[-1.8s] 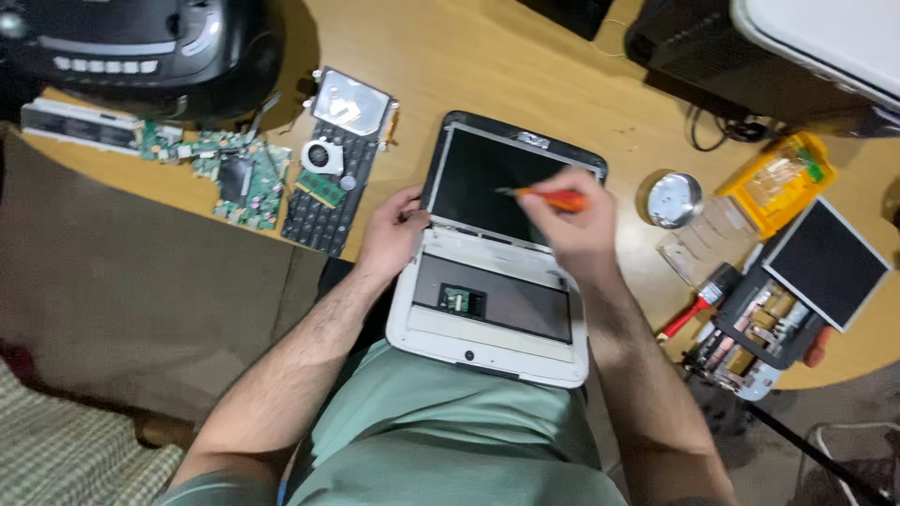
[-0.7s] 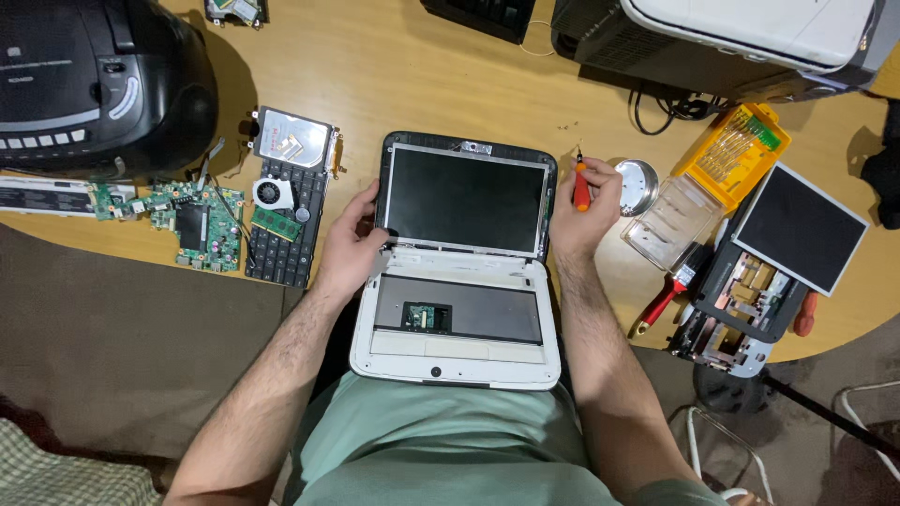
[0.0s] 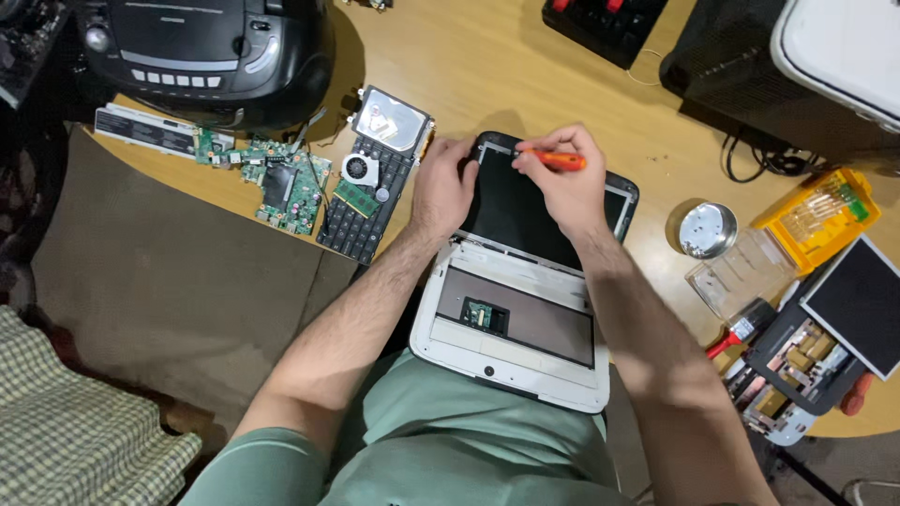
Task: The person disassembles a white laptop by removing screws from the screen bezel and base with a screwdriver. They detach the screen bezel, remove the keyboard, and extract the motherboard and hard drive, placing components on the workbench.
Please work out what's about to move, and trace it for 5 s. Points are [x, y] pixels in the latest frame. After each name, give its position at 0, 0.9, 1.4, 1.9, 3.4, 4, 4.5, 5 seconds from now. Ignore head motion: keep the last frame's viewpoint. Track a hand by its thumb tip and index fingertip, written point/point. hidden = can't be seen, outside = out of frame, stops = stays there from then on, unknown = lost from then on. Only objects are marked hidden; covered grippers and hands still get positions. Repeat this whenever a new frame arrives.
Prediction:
orange-handled screwdriver: [551, 159] [530, 142] [529, 141] [529, 142] [528, 142] [501, 129] [485, 135] [486, 136]
left hand: [476, 162]/[474, 138] [475, 159]/[472, 154] [482, 175]/[481, 151] stops
right hand: [519, 154]/[544, 145] [502, 141]/[522, 133] [501, 140]/[519, 133] [501, 140]/[518, 133] [499, 140]/[519, 136] [491, 132]/[500, 129] [507, 131]/[491, 139] [480, 124]/[505, 129]

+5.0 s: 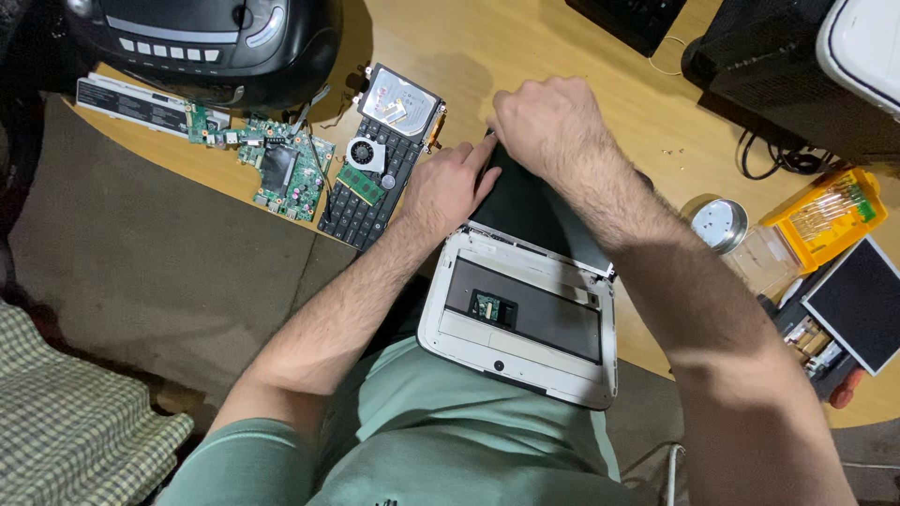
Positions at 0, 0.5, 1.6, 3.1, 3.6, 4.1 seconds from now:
right hand: [493, 114]/[518, 119] [503, 121]/[523, 106] [496, 120]/[500, 111] [505, 125]/[505, 118] [487, 100]/[524, 113] [488, 102]/[519, 119]

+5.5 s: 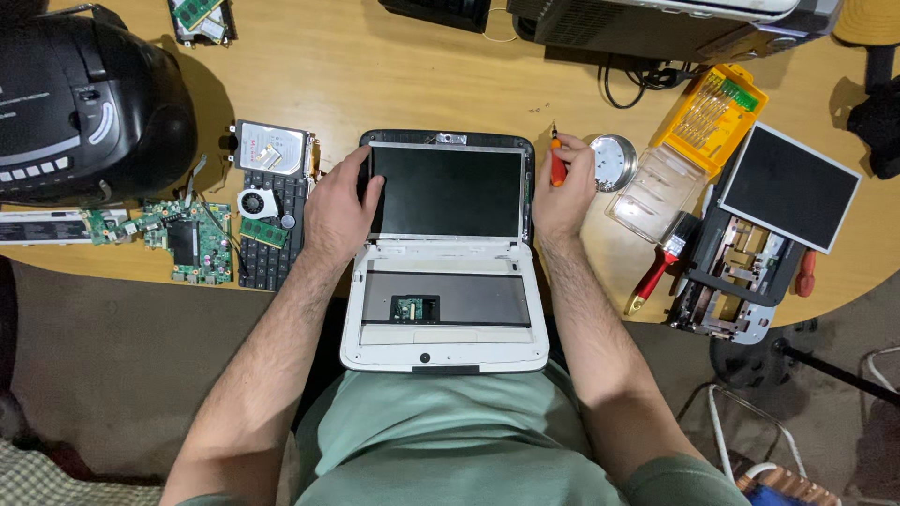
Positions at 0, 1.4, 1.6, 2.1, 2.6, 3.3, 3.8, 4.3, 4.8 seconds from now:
orange-handled screwdriver: [557, 160] [590, 230] [584, 230] [575, 230] stops
left hand: [379, 177]/[368, 148] [493, 283]/[494, 278] [489, 264]/[507, 250] [507, 257]/[509, 245] [531, 284]/[516, 249] [513, 280]/[520, 247] [511, 271]/[522, 243] stops
right hand: [552, 151]/[558, 154] [567, 223]/[583, 221] [560, 224]/[577, 221] [550, 225]/[567, 223] [558, 223]/[572, 220] [557, 230]/[591, 212] stops

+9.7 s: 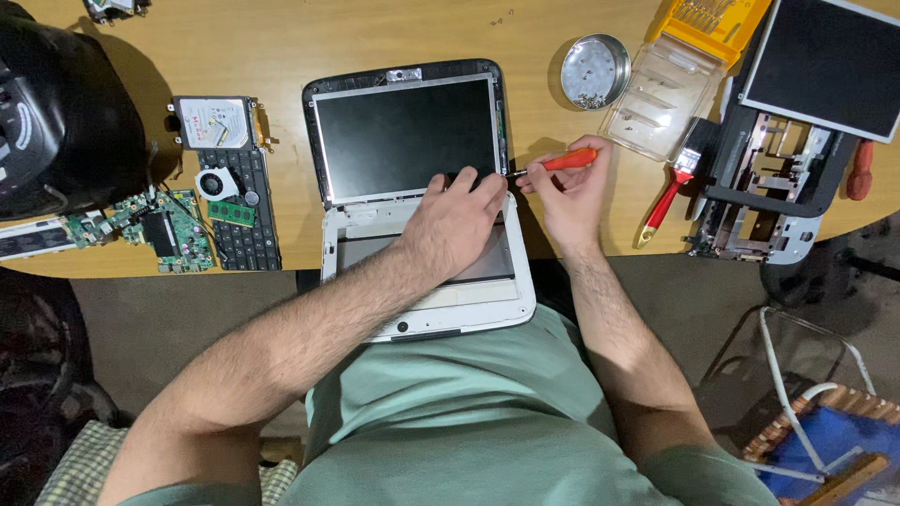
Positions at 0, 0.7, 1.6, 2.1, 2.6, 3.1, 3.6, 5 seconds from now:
orange-handled screwdriver: [561, 163] [523, 173] hidden hidden hidden hidden hidden [518, 200]
white screen bezel: [426, 270] [426, 270] [426, 270] [426, 270] [426, 270] [426, 270] [426, 270] [407, 108]
left hand: [489, 214]/[495, 201] [490, 217]/[487, 210] [490, 217]/[494, 205] [493, 219]/[491, 208] [488, 216]/[491, 207] [489, 214]/[492, 206] [488, 215]/[496, 203] [292, 216]/[319, 194]
right hand: [534, 164]/[573, 148] [523, 182]/[517, 164] [503, 173]/[540, 174] [513, 171]/[543, 170] [518, 167]/[540, 158] [521, 171]/[542, 166] [524, 176]/[534, 159] [507, 198]/[483, 171]

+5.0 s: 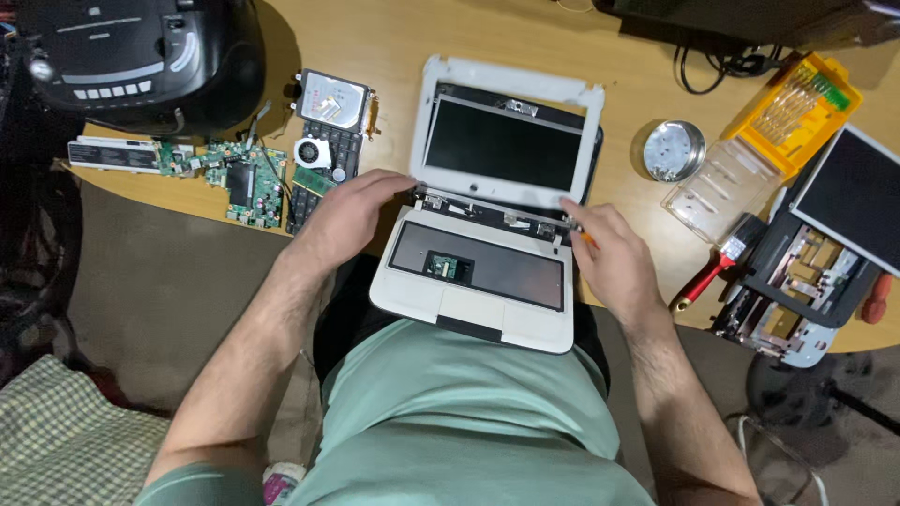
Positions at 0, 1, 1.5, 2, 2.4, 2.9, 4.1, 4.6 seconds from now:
orange-handled screwdriver: [588, 239] [674, 190] [634, 189] [597, 170] [594, 179] [600, 188] [593, 215] [590, 210]
white screen bezel: [506, 135] [526, 146] [516, 170] [504, 160] stops
left hand: [379, 198]/[411, 185] [406, 177]/[416, 157] [418, 167]/[425, 144] [423, 146]/[420, 126] [421, 152]/[421, 127] [414, 166]/[423, 148] [462, 216]/[411, 154] [474, 220]/[401, 133]
right hand: [577, 235]/[564, 205] [627, 171]/[637, 161] [596, 185]/[613, 165] [572, 166]/[606, 141] [579, 171]/[607, 147] [586, 187]/[586, 196] [545, 232]/[568, 205] [534, 227]/[589, 189]

